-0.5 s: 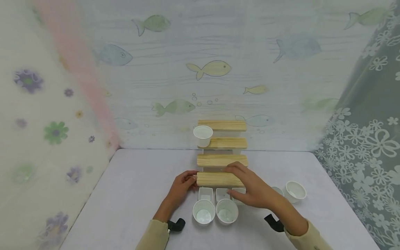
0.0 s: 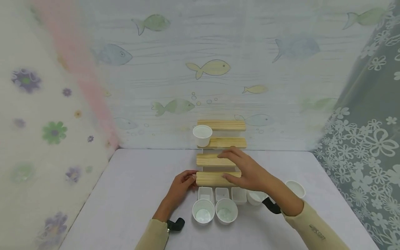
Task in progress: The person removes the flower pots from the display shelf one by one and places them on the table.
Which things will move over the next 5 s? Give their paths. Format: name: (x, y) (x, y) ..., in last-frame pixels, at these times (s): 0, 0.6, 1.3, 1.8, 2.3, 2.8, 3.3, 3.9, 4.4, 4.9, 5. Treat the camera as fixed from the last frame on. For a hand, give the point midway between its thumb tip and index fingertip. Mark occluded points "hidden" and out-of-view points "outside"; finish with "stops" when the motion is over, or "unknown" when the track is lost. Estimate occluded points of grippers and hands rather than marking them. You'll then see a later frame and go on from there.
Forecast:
round white flower pot: (202, 135) (202, 135) (202, 135) (202, 135) (202, 135) (202, 135) (205, 135) (210, 137) (212, 140) (215, 144) (216, 146)
right hand: (218, 166) (211, 149) (205, 136) (200, 132) (198, 133) (198, 132) (200, 132) (205, 135) (207, 137) (211, 142) (212, 144)

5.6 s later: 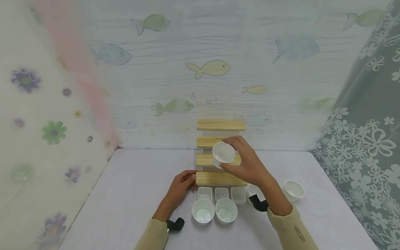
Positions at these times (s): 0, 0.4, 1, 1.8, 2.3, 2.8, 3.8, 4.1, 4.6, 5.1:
round white flower pot: (224, 155) (230, 162) (241, 178) (256, 198) (270, 215) (286, 234) outside outside outside outside
left hand: (195, 174) (195, 174) (196, 178) (198, 185) (201, 194) (205, 203) (212, 215) stops
right hand: (219, 153) (227, 160) (236, 177) (250, 196) (263, 213) (278, 232) outside outside outside outside

